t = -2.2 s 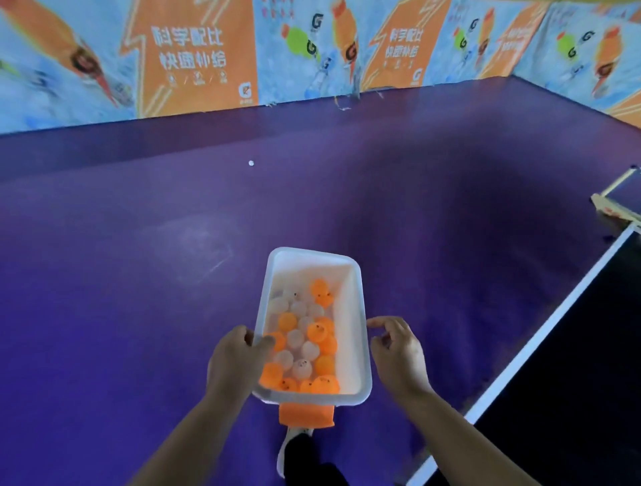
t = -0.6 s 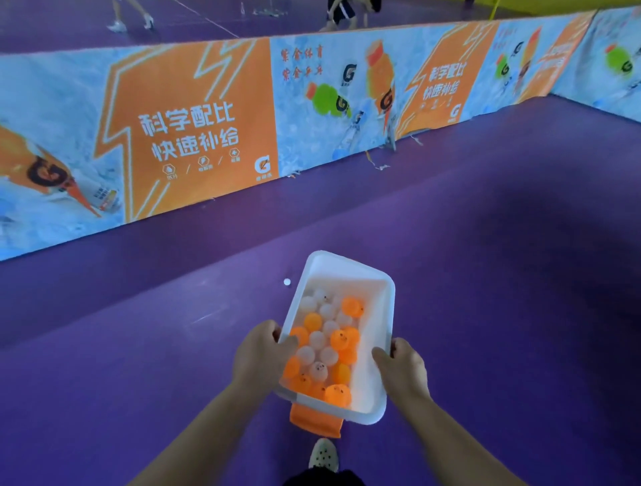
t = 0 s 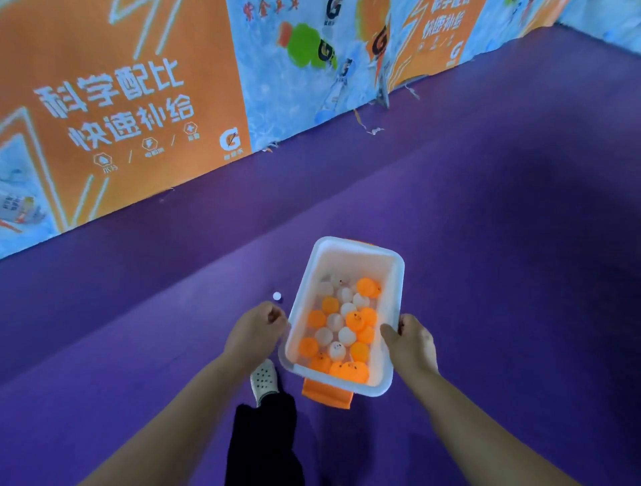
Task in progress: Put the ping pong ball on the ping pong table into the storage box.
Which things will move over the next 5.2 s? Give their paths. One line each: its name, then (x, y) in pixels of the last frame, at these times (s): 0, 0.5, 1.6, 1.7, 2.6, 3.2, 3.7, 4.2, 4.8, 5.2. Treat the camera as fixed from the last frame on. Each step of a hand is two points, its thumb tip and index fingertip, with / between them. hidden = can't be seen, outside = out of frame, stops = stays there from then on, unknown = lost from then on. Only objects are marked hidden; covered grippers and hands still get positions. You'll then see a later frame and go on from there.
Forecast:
translucent storage box with orange latches: (344, 318) (319, 255) (322, 292) (324, 287) (430, 236) (555, 237) outside outside outside outside
white ping pong ball: (276, 296) (276, 296) (286, 283) (296, 270) hidden hidden hidden hidden hidden hidden
left hand: (281, 320)/(281, 326) (253, 248)/(257, 248) (289, 278)/(286, 277) (298, 269)/(296, 264) (410, 212)/(404, 208) (542, 194)/(536, 193) outside outside outside outside
right hand: (386, 325)/(392, 332) (337, 252)/(342, 255) (334, 291)/(334, 292) (335, 287)/(336, 289) (464, 245)/(466, 252) (595, 257)/(597, 265) outside outside outside outside

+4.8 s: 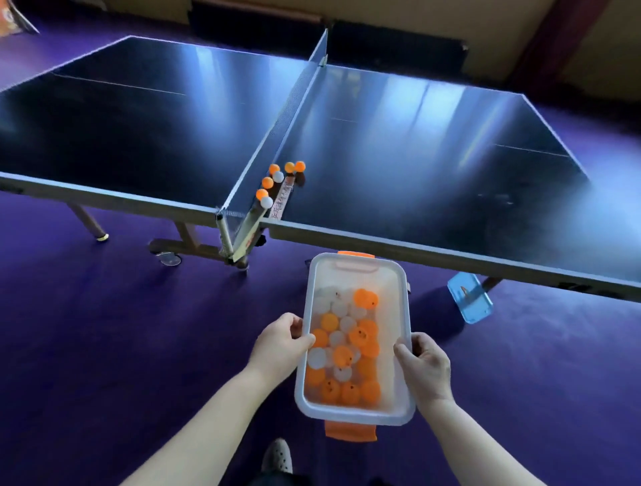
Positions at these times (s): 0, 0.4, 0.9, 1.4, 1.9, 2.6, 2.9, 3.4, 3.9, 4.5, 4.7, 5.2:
translucent storage box with orange latches: (356, 340) (356, 256) (366, 173) (368, 156) stops
white ping pong ball: (266, 202) (266, 202) (266, 202) (266, 202) (274, 200) (283, 196) (321, 152) hidden hidden hidden hidden hidden
orange ping pong ball: (299, 166) (299, 166) (299, 166) (299, 166) (299, 166) (302, 152) (344, 132) hidden hidden hidden hidden hidden
orange ping pong ball: (261, 194) (261, 194) (261, 194) (261, 194) (261, 194) (261, 194) (261, 194) (261, 194) (273, 185) (287, 173) (291, 168) (352, 138)
light orange ping pong ball: (289, 167) (289, 167) (289, 167) (289, 167) (289, 167) (289, 167) (289, 167) (289, 167) (289, 167) (298, 165) (313, 134) hidden
left hand: (312, 334)/(309, 330) (322, 237)/(322, 234) (344, 153)/(343, 152) (348, 137)/(344, 136) (289, 177)/(285, 169) (293, 202)/(282, 182) (325, 145)/(317, 141) (303, 162)/(299, 152) (279, 199)/(280, 188) (278, 193)/(279, 180) (297, 171)/(292, 156) (335, 133)/(330, 125)
right hand: (398, 344)/(397, 346) (387, 252)/(387, 250) (392, 164)/(393, 167) (392, 147)/(392, 149) (322, 123)/(317, 120) (298, 145)/(297, 141) (337, 124)/(337, 119) (364, 128)/(361, 122) (329, 128)/(323, 122) (297, 157)/(292, 153) (303, 123)/(306, 121) (375, 122)/(371, 123)

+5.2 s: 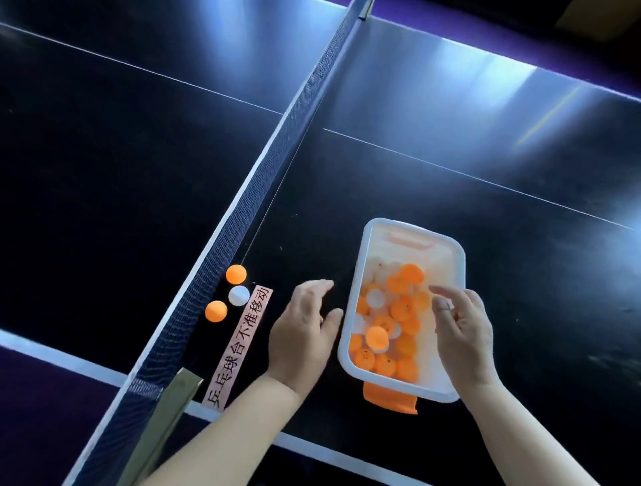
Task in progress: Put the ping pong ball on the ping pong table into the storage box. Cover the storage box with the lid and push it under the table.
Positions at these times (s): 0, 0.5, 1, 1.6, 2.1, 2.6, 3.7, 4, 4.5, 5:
translucent storage box with orange latches: (404, 310) (404, 310) (404, 310) (404, 310) (404, 310) (403, 313) outside outside outside outside
orange ping pong ball: (215, 312) (230, 325) (226, 341) (217, 319) (322, 296) hidden hidden hidden hidden hidden
orange ping pong ball: (236, 275) (236, 275) (236, 275) (242, 286) (386, 300) hidden hidden hidden hidden hidden
left hand: (340, 310)/(330, 281) (225, 330)/(224, 310) (226, 337)/(218, 318) (225, 316)/(204, 293) (328, 307)/(320, 276) (368, 326)/(358, 300) outside outside outside outside
right hand: (437, 293)/(428, 288) (304, 294)/(295, 291) (241, 307)/(245, 298) (230, 289)/(241, 274) (398, 305)/(425, 270) (469, 355)/(474, 331) outside outside outside outside

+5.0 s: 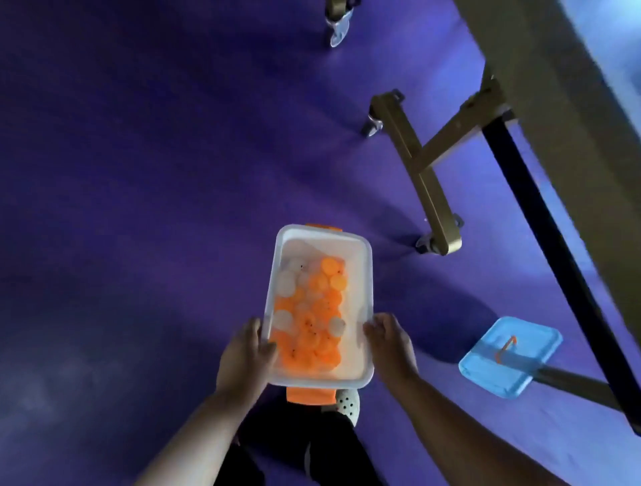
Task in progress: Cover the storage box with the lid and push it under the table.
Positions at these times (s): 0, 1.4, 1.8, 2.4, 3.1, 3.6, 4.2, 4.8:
translucent storage box with orange latches: (319, 308) (359, 327) (359, 327) (359, 327) (359, 327) (355, 325) (345, 322) (343, 316)
blue lid with orange handle: (510, 357) (510, 357) (499, 373) (430, 321) (362, 315) (359, 311) (346, 312) (344, 308)
right hand: (366, 324)/(368, 327) (495, 405)/(498, 406) (495, 401)/(497, 409) (425, 377)/(421, 383) (367, 352)/(365, 362) (398, 310)/(409, 297) (388, 325)/(393, 312) (384, 326)/(389, 311)

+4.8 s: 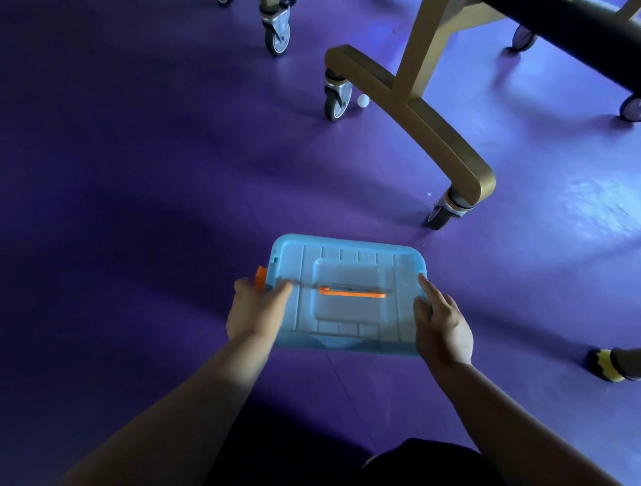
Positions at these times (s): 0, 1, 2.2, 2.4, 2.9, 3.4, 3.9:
translucent storage box with orange latches: (346, 299) (341, 299) (357, 300) (409, 307) (516, 279) (507, 270) (493, 265)
blue lid with orange handle: (346, 295) (341, 294) (360, 294) (412, 301) (523, 272) (514, 261) (507, 255)
left hand: (288, 280)/(261, 290) (342, 332)/(339, 306) (299, 273)/(287, 279) (351, 286)/(340, 288) (487, 297)/(454, 286) (470, 309)/(475, 281) (376, 248)/(377, 235)
right hand: (421, 301)/(421, 273) (418, 298)/(438, 288) (433, 317)/(439, 293) (486, 315)/(509, 302) (537, 318)/(563, 296) (536, 299)/(549, 281) (480, 268)/(487, 255)

